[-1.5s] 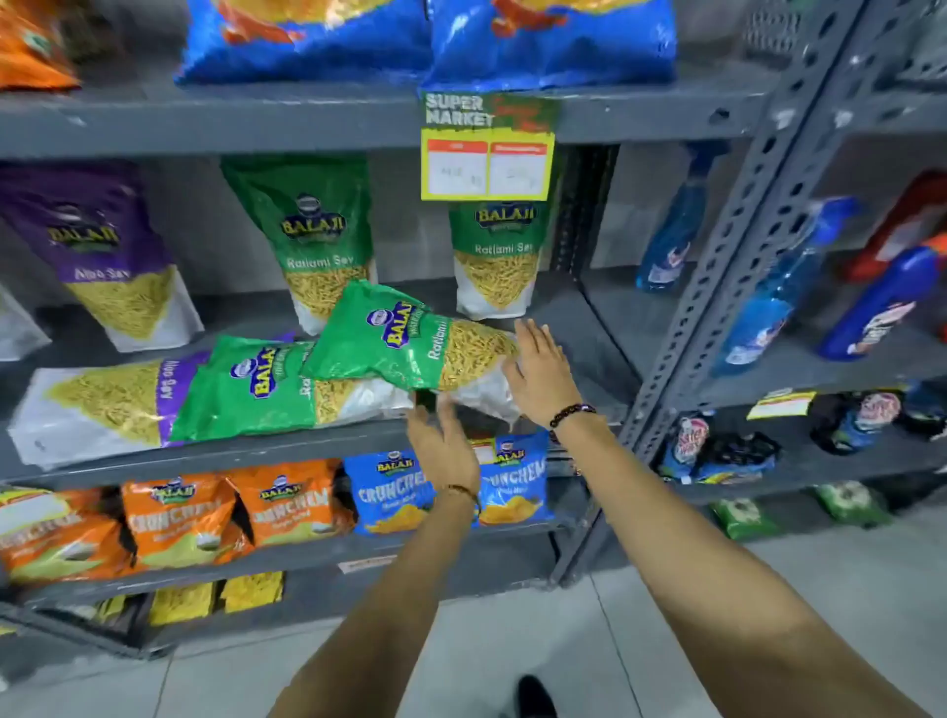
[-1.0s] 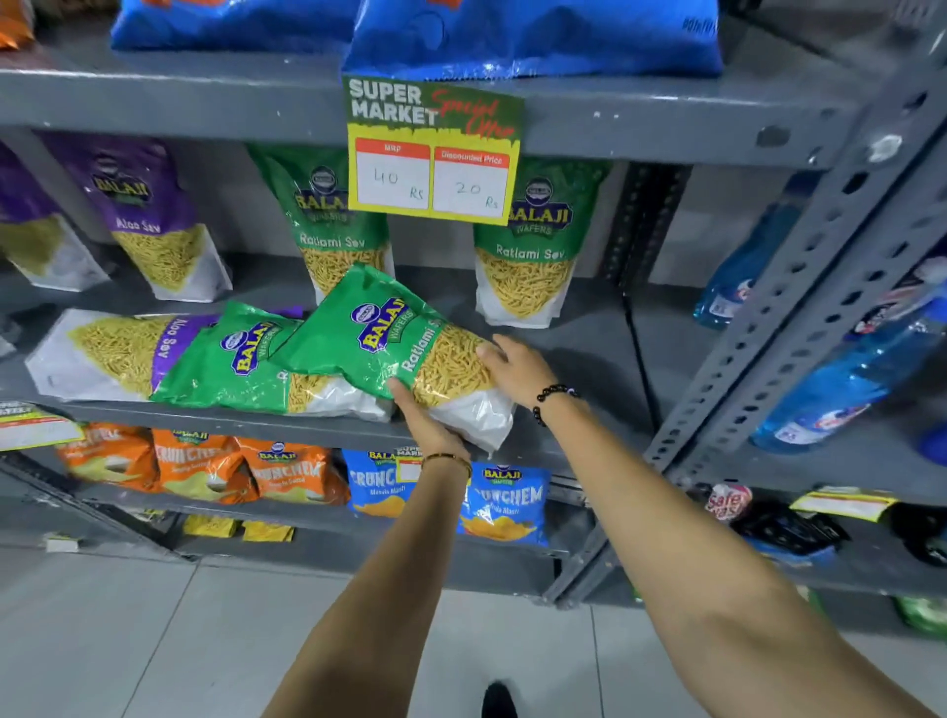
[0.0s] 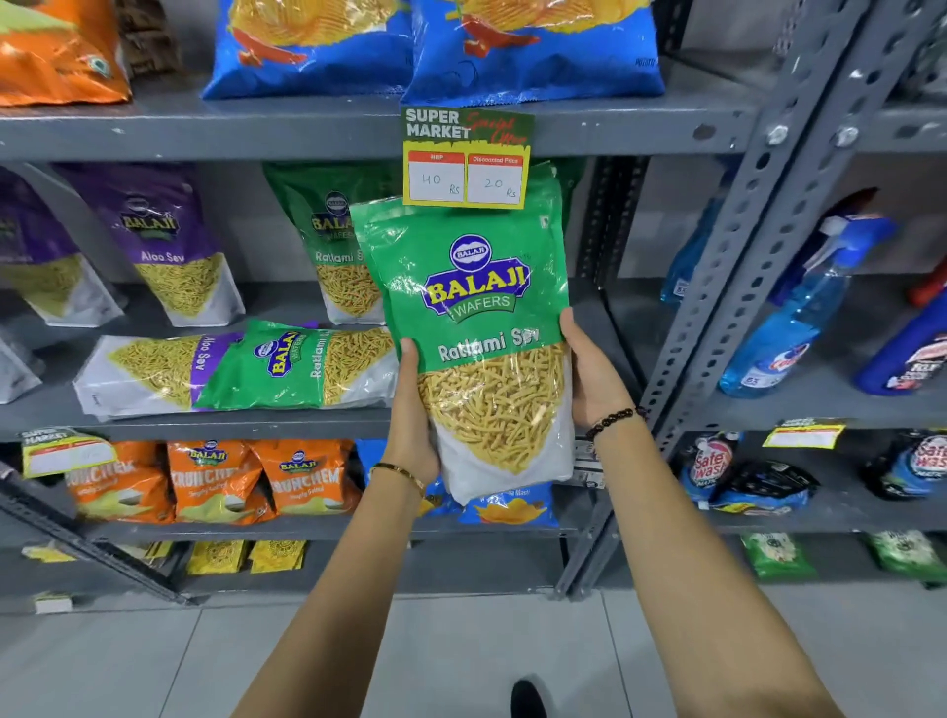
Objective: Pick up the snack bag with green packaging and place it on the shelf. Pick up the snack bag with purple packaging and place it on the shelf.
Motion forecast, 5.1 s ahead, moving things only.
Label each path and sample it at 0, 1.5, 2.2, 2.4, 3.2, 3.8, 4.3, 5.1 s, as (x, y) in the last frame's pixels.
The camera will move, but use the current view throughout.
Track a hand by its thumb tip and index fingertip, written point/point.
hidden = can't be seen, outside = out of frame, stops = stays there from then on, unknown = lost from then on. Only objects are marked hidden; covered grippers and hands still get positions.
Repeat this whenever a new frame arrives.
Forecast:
green Balaji Ratlami Sev bag: (481, 338) (533, 298) stops
green Balaji Ratlami Sev bag: (303, 367) (303, 367) (305, 364) (313, 364) (310, 353) (240, 329) (345, 292) (360, 281)
left hand: (417, 344)/(460, 339) (419, 361)/(432, 373) (277, 382)/(312, 405) (286, 385)/(312, 408) (271, 362)/(310, 370) (198, 311)/(244, 322) (295, 280)/(322, 288) (245, 302)/(252, 292)
right hand: (554, 311)/(519, 320) (555, 348)/(552, 349) (360, 318)/(376, 319) (350, 310)/(367, 322) (365, 347)/(365, 361) (318, 332)/(317, 324) (408, 298)/(410, 296) (416, 330)/(431, 328)

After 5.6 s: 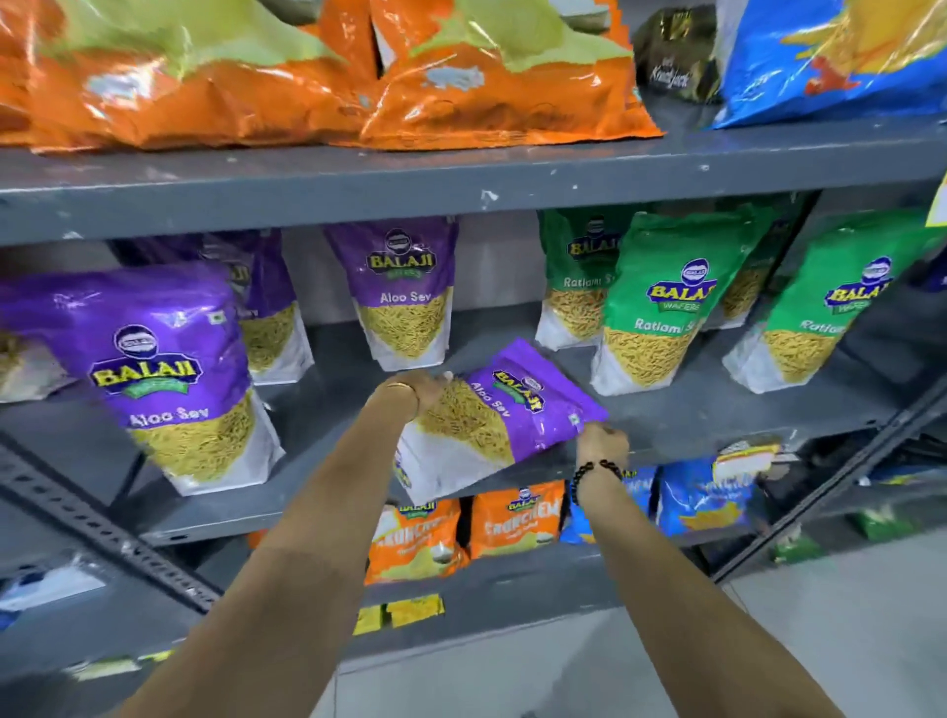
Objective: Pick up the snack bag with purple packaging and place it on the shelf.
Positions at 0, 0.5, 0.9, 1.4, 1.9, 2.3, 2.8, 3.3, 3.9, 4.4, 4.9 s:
purple Balaji Aloo Sev bag: (488, 419) (484, 429) (500, 389) (490, 385) (419, 337) (398, 346) (400, 356) stops
left hand: (449, 370)/(436, 381) (438, 407)/(428, 420) (438, 408)/(439, 424) (411, 398)/(419, 420) (358, 365)/(367, 373) (359, 420)/(349, 397) (392, 454)/(367, 425) (389, 456)/(365, 434) (388, 452)/(365, 431) (349, 472)/(291, 458) (277, 465)/(158, 483)
right hand: (594, 429)/(594, 439) (527, 433)/(516, 451) (545, 384)/(535, 386) (549, 346)/(527, 323) (470, 330)/(456, 314) (449, 397)/(441, 366) (437, 444)/(444, 407) (437, 452)/(447, 416) stops

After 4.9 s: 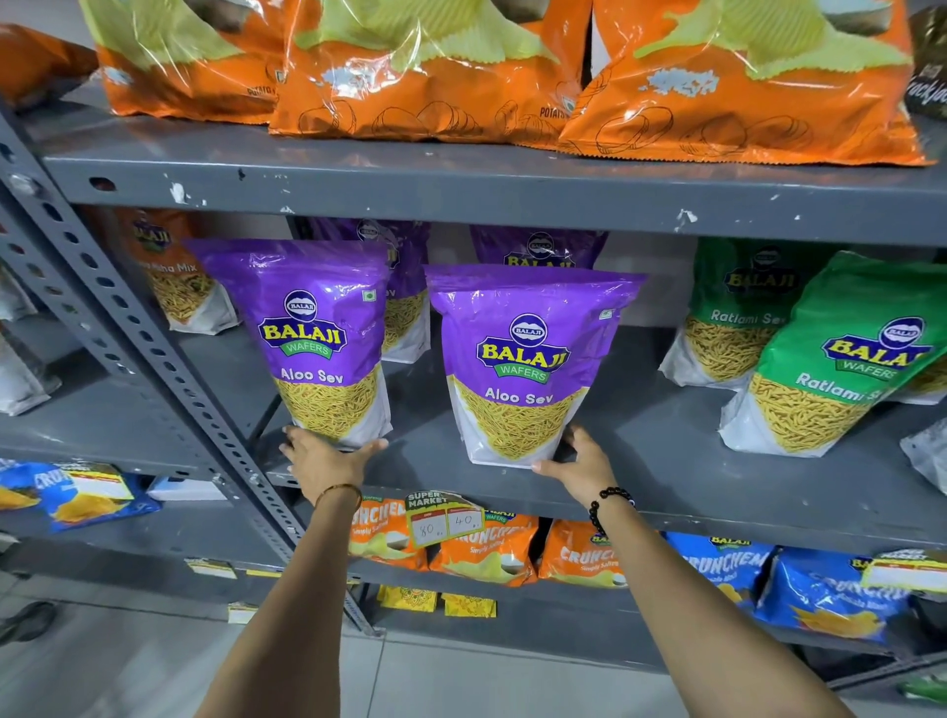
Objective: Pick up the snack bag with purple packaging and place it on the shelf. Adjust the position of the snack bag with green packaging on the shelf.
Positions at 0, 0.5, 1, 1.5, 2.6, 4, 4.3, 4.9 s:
green Balaji Ratlami Sev bag: (843, 358) (843, 358) (843, 358) (843, 358) (828, 367) (816, 384) stops
left hand: (385, 439)/(287, 430) (378, 441)/(302, 432) (385, 462)/(287, 451) (561, 513)/(510, 478) (752, 443)/(719, 417) (735, 465)/(703, 454) stops
right hand: (530, 463)/(552, 427) (531, 466)/(549, 432) (537, 481)/(564, 427) (707, 509)/(749, 475) (800, 451)/(812, 424) (791, 472)/(795, 461) stops

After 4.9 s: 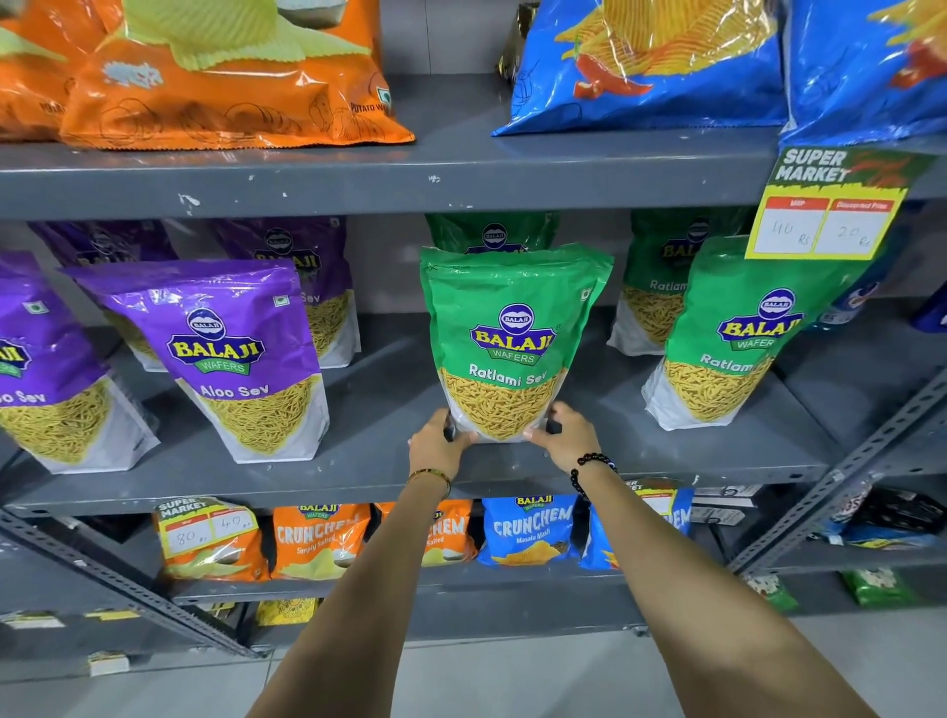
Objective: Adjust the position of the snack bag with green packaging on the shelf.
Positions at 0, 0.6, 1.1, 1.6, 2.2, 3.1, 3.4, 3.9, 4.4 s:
green Balaji Ratlami Sev bag: (740, 338) (740, 338) (740, 338) (737, 336) (733, 343) (723, 344) (724, 342) (719, 343) (715, 343)
green Balaji Ratlami Sev bag: (507, 348) (509, 348) (509, 348) (509, 348) (509, 348) (509, 348) (502, 347) (493, 350) (482, 350)
left hand: (476, 431)/(459, 423) (470, 466)/(437, 430) (597, 471)/(571, 436) (680, 422)/(642, 391) (680, 418)/(649, 399) (605, 454)/(564, 440) (547, 425)/(443, 419) (542, 424)/(445, 416) (543, 443)/(439, 427)
right hand: (524, 430)/(538, 418) (548, 466)/(570, 420) (679, 445)/(721, 431) (708, 422)/(736, 387) (708, 426)/(732, 406) (704, 447)/(731, 405) (705, 445)/(733, 402) (705, 445)/(733, 403) (712, 460)/(760, 422)

